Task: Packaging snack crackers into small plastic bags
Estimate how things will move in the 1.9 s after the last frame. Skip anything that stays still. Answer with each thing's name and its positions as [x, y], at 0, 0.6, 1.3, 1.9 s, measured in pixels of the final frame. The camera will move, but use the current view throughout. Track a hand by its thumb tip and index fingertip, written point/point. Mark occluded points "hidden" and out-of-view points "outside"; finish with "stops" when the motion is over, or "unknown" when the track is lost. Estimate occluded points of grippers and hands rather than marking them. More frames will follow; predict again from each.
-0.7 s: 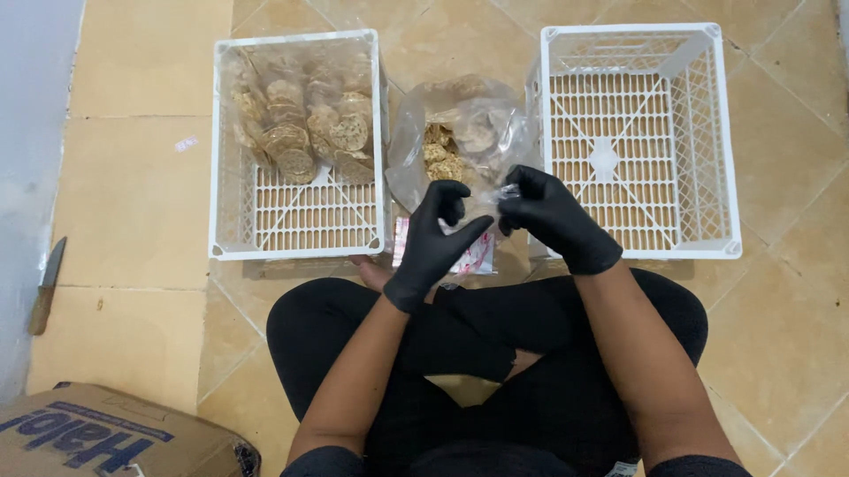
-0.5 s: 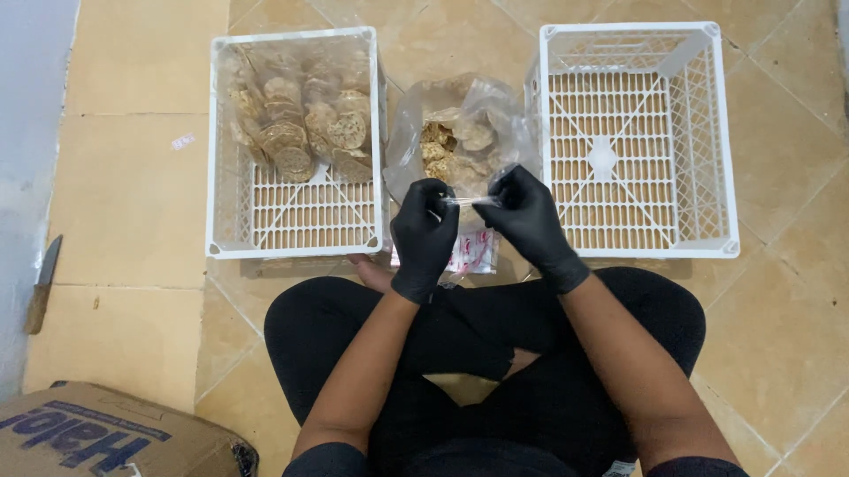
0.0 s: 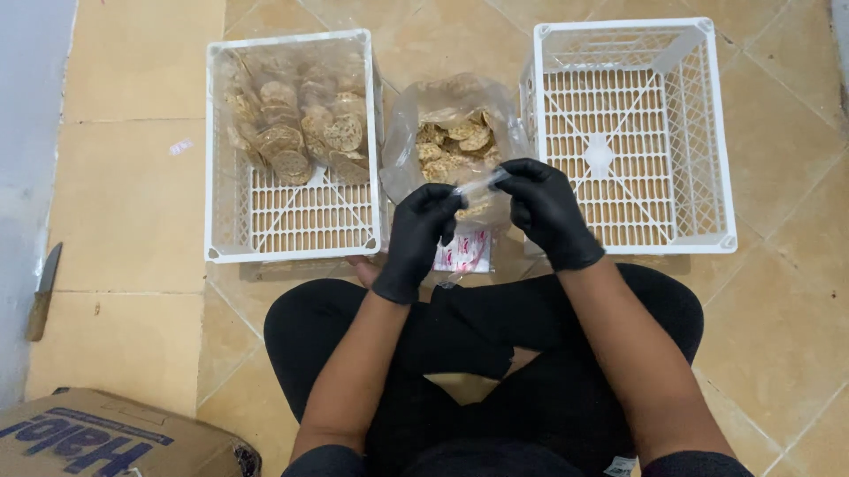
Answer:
left hand: [458, 195]/[457, 193] [438, 187]/[428, 181] [450, 196]/[452, 194] [454, 205]/[452, 199]
right hand: [496, 179]/[497, 171] [490, 193]/[503, 181] [482, 207]/[487, 199] [497, 194]/[493, 182]

